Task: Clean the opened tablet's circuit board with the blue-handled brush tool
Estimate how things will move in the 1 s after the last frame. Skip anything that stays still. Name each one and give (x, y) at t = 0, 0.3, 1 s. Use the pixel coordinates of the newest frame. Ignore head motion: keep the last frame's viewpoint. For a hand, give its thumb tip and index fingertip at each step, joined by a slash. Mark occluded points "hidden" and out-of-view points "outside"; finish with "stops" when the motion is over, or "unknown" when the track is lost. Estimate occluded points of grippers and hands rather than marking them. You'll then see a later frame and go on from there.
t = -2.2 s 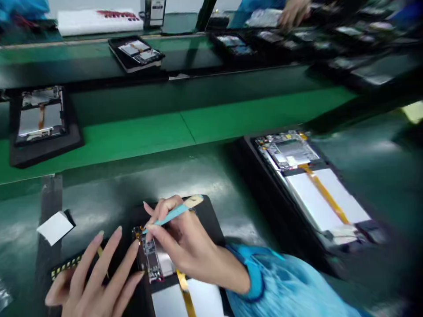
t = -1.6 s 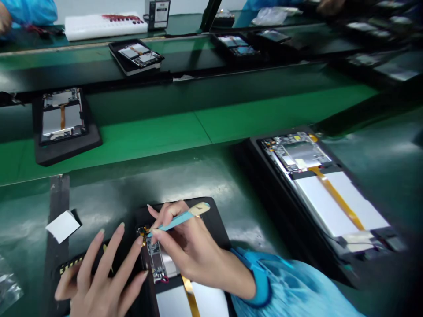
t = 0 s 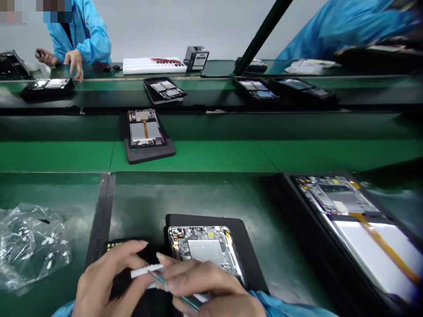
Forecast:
blue tweezer-like tool with cream tip: hidden (309, 284) (242, 232)
small white backing sheet: (148, 272) (118, 229) (129, 210)
left hand: (146, 267)/(144, 246) (111, 225)/(106, 210) (186, 271)/(186, 252)

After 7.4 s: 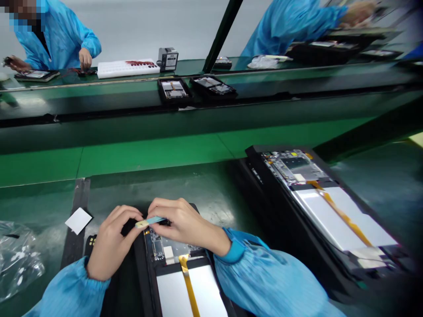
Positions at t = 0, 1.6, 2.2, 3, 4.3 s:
blue tweezer-like tool with cream tip: (153, 221) (154, 216) (155, 216) (153, 204) (150, 211)

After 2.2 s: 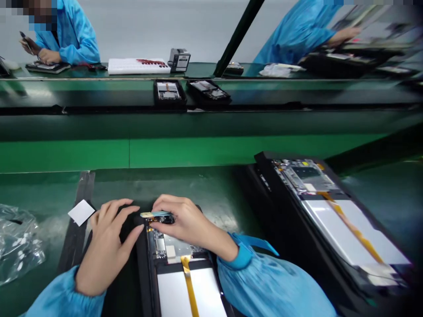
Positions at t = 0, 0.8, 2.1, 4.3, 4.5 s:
blue tweezer-like tool with cream tip: (159, 214) (157, 201) (154, 208) (168, 286) (187, 286)
left hand: (138, 224)/(140, 213) (147, 222)/(146, 214) (147, 223)/(146, 216) unknown
right hand: (151, 222)/(151, 219) (153, 221)/(149, 217) (154, 217)/(150, 219) (146, 272)/(147, 287) (154, 267)/(162, 282)

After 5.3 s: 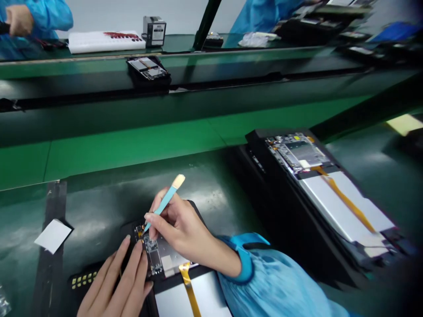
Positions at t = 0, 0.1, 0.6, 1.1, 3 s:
blue tweezer-like tool with cream tip: (164, 203) (165, 203) (166, 204) (172, 199) hidden
small white backing sheet: (53, 236) (53, 236) (53, 236) (53, 236) (124, 296)
left hand: (141, 276)/(143, 254) (141, 277)/(144, 257) (141, 274)/(142, 254) (140, 276)/(144, 255) (126, 286)/(120, 299)
right hand: (147, 214)/(155, 214) (148, 213)/(155, 213) (148, 216)/(153, 216) (154, 204)/(164, 203) unknown

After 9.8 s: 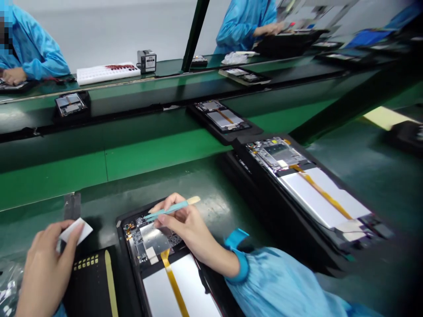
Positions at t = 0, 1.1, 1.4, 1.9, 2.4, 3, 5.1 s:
blue tweezer-like tool with cream tip: (172, 209) (180, 200) (173, 216) (135, 215) (133, 216) (133, 216) (137, 220)
small white backing sheet: (77, 232) (70, 211) stops
left hand: (80, 228)/(71, 223) (138, 258)/(137, 231) (126, 237)/(124, 227) (122, 231)/(123, 230) (125, 231)/(125, 231) (123, 232)/(125, 232) (91, 260)/(93, 243)
right hand: (158, 213)/(170, 213) (168, 196)/(172, 197) (157, 201)/(147, 210) (134, 225)/(130, 231) (133, 221)/(134, 229) (134, 221)/(134, 228) (133, 233)/(134, 233)

